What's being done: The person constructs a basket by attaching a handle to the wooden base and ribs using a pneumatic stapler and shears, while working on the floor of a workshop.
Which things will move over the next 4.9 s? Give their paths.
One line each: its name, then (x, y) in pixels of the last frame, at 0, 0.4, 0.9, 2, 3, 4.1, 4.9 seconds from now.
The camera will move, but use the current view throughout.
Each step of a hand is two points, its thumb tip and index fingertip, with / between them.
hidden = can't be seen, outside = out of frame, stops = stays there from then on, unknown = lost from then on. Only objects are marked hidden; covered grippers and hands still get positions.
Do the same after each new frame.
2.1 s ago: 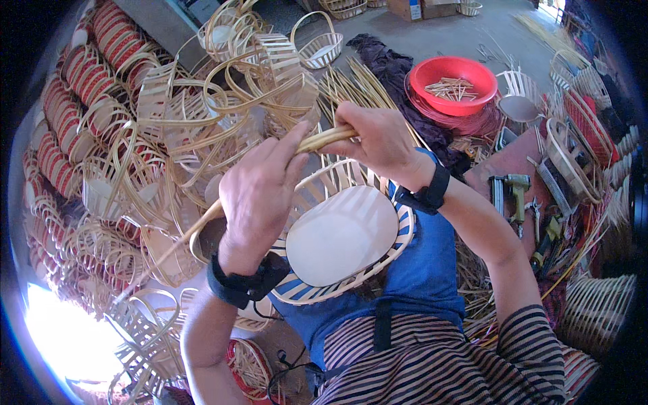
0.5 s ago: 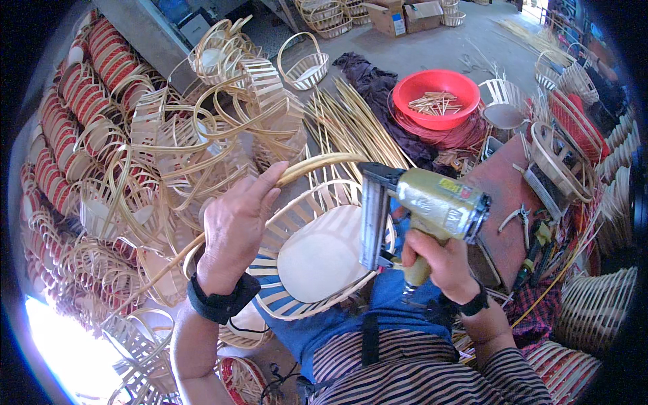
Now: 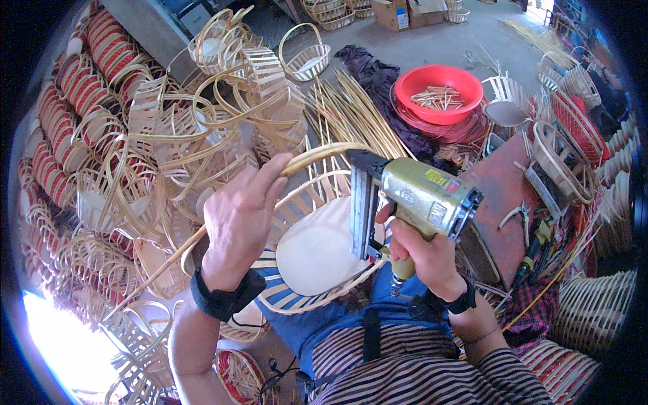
oval bamboo basket with handle: (319, 243) (308, 251) (308, 254) (288, 262) (263, 285) (300, 298) (295, 277)
green pneumatic stapler: (415, 202) (378, 221) (372, 224) (345, 236) (305, 275) stops
left hand: (289, 175)/(294, 153) (296, 171)/(290, 140) (291, 168)/(277, 133) (249, 185)/(240, 170) (221, 190)/(212, 178) (213, 237)/(217, 235) (271, 255)/(265, 251)
right hand: (400, 223)/(393, 208) (372, 250)/(360, 224) (358, 249)/(355, 220) (346, 256)/(330, 229) (295, 294)/(250, 216) (227, 277)/(211, 234) (253, 220)/(237, 192)

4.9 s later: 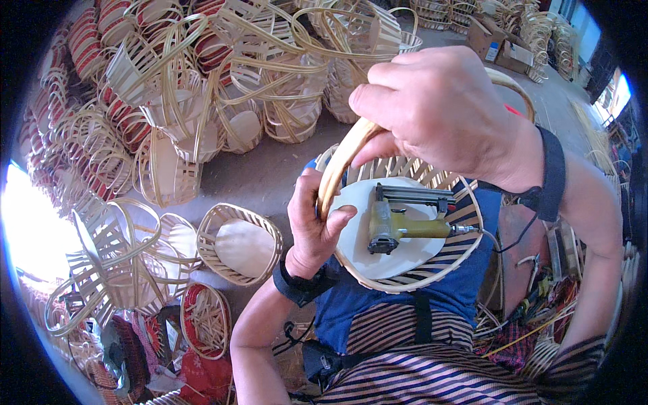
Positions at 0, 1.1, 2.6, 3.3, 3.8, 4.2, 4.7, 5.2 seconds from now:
oval bamboo basket with handle: (390, 225) (402, 211) (420, 212) (411, 220) (414, 217) (393, 202) (366, 192) (345, 225)
green pneumatic stapler: (397, 221) (392, 214) (526, 160) (483, 209) (500, 217) (535, 218) (514, 248) (527, 238)
bundle of long bamboo strips: (441, 112) (441, 112) (441, 112) (441, 112) (441, 112) (441, 112) (441, 112) (461, 143)
left hand: (359, 192)/(343, 187) (363, 169)/(355, 179) (404, 142)/(386, 151) (396, 134)/(385, 131) (398, 131)/(379, 131) (310, 178)/(305, 184) (311, 146)/(293, 171) (290, 181)/(287, 197)
right hand: (385, 141)/(390, 102) (426, 240)/(406, 203) (496, 194)/(495, 173) (481, 227)/(469, 175) (490, 239)/(491, 184) (534, 214)/(531, 211) (519, 246)/(516, 246) (446, 243)/(452, 232)

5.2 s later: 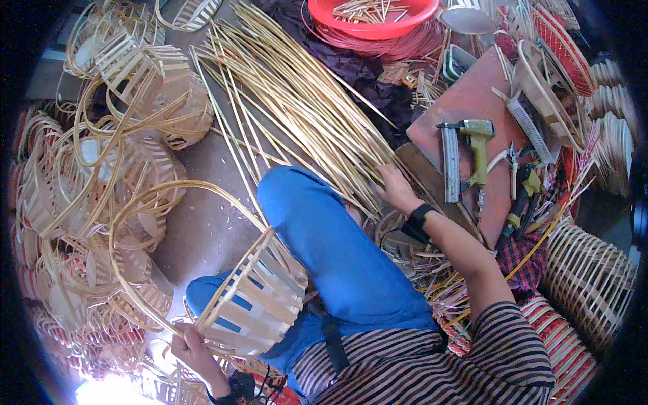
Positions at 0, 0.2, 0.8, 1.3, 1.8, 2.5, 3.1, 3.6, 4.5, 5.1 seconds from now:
oval bamboo basket with handle: (253, 296) (249, 300) (254, 311) (256, 306) (259, 304) (259, 302) (259, 310) (258, 317) (262, 324) (264, 310)
bundle of long bamboo strips: (299, 106) (298, 108) (299, 114) (303, 110) (301, 108) (298, 107) (297, 102) (296, 109) (306, 121) (297, 112)
left hand: (191, 319)/(201, 325) (183, 330)/(170, 313) (192, 376)/(172, 361) (200, 378)/(183, 364) (206, 373)/(194, 360) (210, 373)/(202, 362) (217, 392)/(212, 385) outside/(213, 401) outside (234, 400)/(221, 403)
right hand: (385, 179)/(385, 162) (382, 180)/(379, 164) (386, 158)/(384, 152) (369, 174)/(369, 163) (369, 176)/(369, 169) (381, 168)/(380, 167) (372, 163)/(375, 150) (350, 194)/(355, 183) (365, 175)/(368, 157) (372, 187)/(374, 178)

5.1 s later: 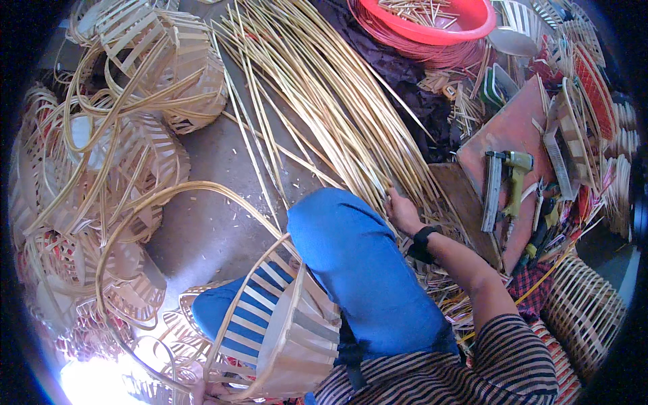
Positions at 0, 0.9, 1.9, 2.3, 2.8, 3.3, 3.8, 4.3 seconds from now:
right hand: (391, 196)/(394, 186) (388, 178)/(384, 163) (372, 179)/(374, 160) (403, 176)/(410, 165) (384, 197)/(385, 190) (384, 198)/(389, 186) (378, 201)/(385, 183) (382, 167)/(387, 167)

